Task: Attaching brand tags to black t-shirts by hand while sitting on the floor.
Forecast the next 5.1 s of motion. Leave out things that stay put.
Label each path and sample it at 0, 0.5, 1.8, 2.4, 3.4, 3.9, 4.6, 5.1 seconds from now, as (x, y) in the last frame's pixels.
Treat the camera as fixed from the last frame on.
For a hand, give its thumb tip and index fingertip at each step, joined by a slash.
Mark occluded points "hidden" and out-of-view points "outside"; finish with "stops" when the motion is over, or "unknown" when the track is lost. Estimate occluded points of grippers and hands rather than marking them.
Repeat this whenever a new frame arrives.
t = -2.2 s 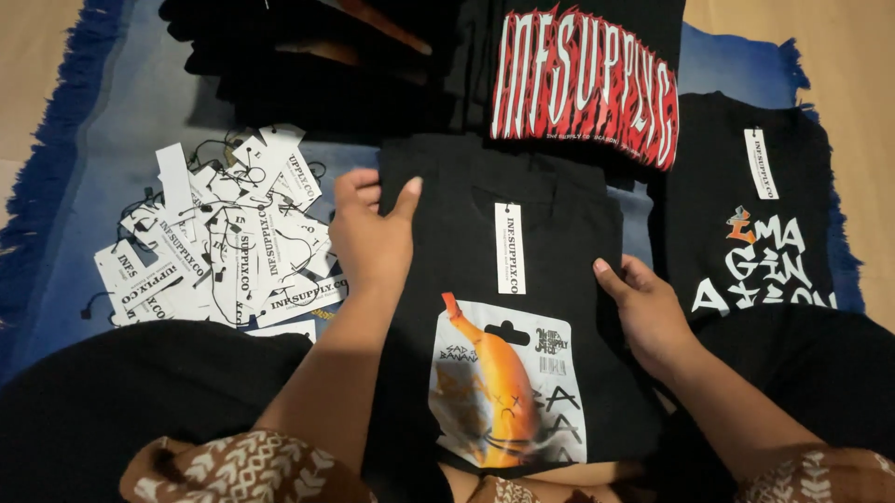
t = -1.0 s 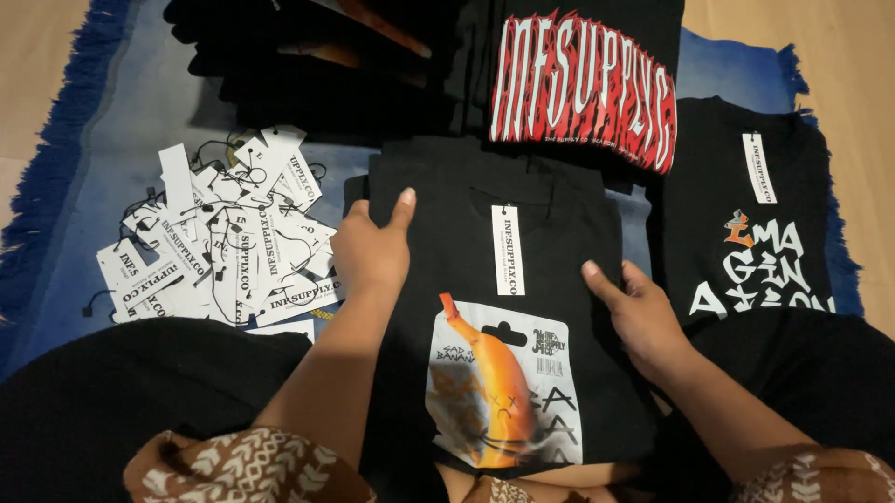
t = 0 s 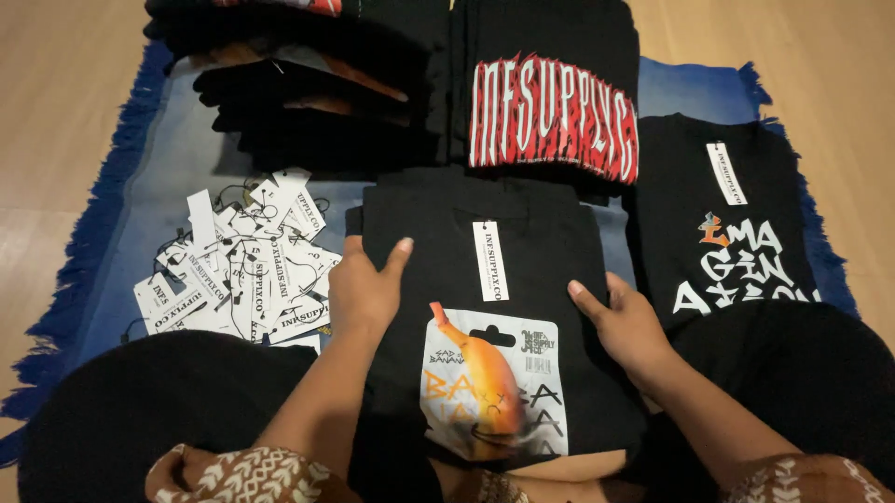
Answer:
black t-shirt with banana print: (489, 328) (494, 321) (755, 217) (714, 212) (708, 223) (703, 234) (763, 219) (763, 219)
stack of folded plain black t-shirts: hidden hidden (460, 277) (460, 277) (460, 277) (460, 277) (460, 277) (487, 306)
left hand: (403, 244)/(369, 253) (403, 254)/(365, 242) (614, 162)/(589, 147) (615, 229)/(620, 204) (629, 301)/(617, 251) (610, 288)/(604, 268) (490, 314)/(485, 260) (420, 279)/(357, 259)
right hand: (566, 283)/(571, 283) (580, 297)/(567, 259) (825, 208)/(822, 171) (777, 259)/(769, 227) (732, 318)/(724, 293) (726, 276)/(721, 271) (536, 297)/(538, 246) (553, 292)/(595, 269)

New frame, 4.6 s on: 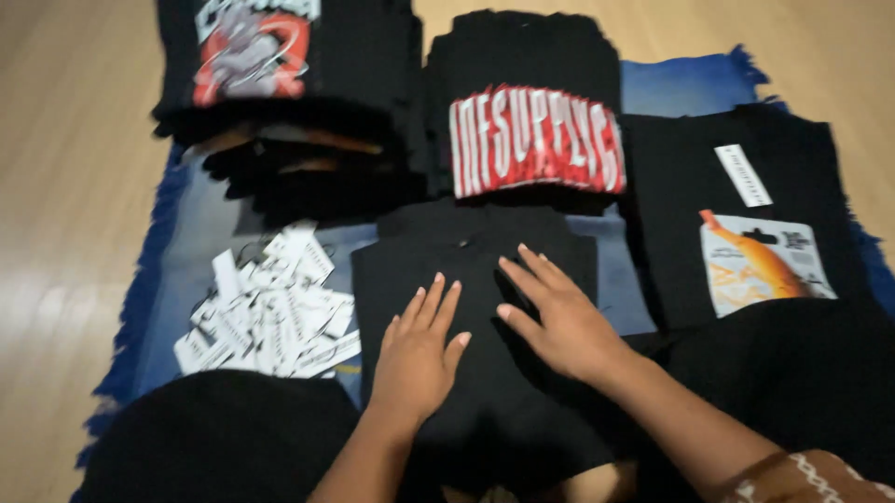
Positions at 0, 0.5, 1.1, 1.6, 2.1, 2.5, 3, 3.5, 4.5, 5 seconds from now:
stack of folded plain black t-shirts: (487, 342) (465, 329) (468, 333) (460, 333) (464, 332) (457, 334) (463, 331) (497, 433) (476, 486) (476, 486)
left hand: (464, 338)/(454, 285) (402, 308)/(342, 295) (398, 307)/(360, 323) (385, 290)/(353, 302) (399, 303)/(362, 329) (405, 309)/(378, 320) (391, 281)/(365, 293) (411, 288)/(356, 320) (481, 332)/(463, 295) (473, 333)/(454, 301)
right hand: (505, 317)/(505, 266) (534, 307)/(577, 278) (545, 314)/(589, 309) (542, 304)/(563, 297) (537, 313)/(556, 308) (539, 296)/(558, 288) (578, 252)/(601, 266) (575, 358)/(625, 327) (504, 347)/(490, 308) (497, 349)/(486, 315)

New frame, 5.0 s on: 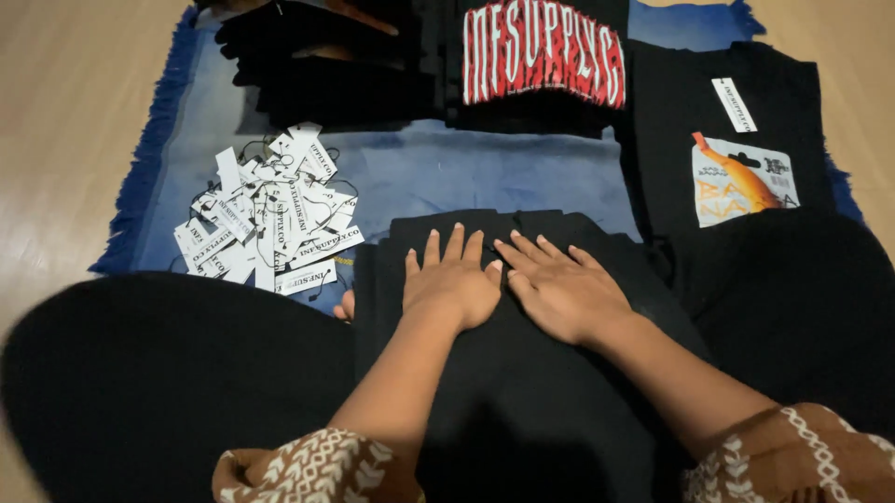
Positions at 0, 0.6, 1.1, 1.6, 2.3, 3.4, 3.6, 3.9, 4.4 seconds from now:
white brand tag with string: hidden hidden hidden (350, 181) (511, 231) (401, 241) (411, 231) (414, 232) (392, 227)
left hand: (491, 260)/(471, 236) (384, 224)/(389, 223) (336, 263)/(330, 254) (358, 188)/(344, 186) (502, 240)/(503, 233) (494, 207)/(503, 156) (508, 232)/(525, 220) (519, 233)/(508, 229) (462, 220)/(459, 231)
right hand: (516, 272)/(503, 248) (511, 273)/(501, 246) (510, 272)/(504, 246) (510, 270)/(508, 245) (523, 259)/(519, 231) (520, 243)/(520, 236) (521, 241)/(520, 238) (517, 243)/(518, 236) (496, 243)/(490, 223)

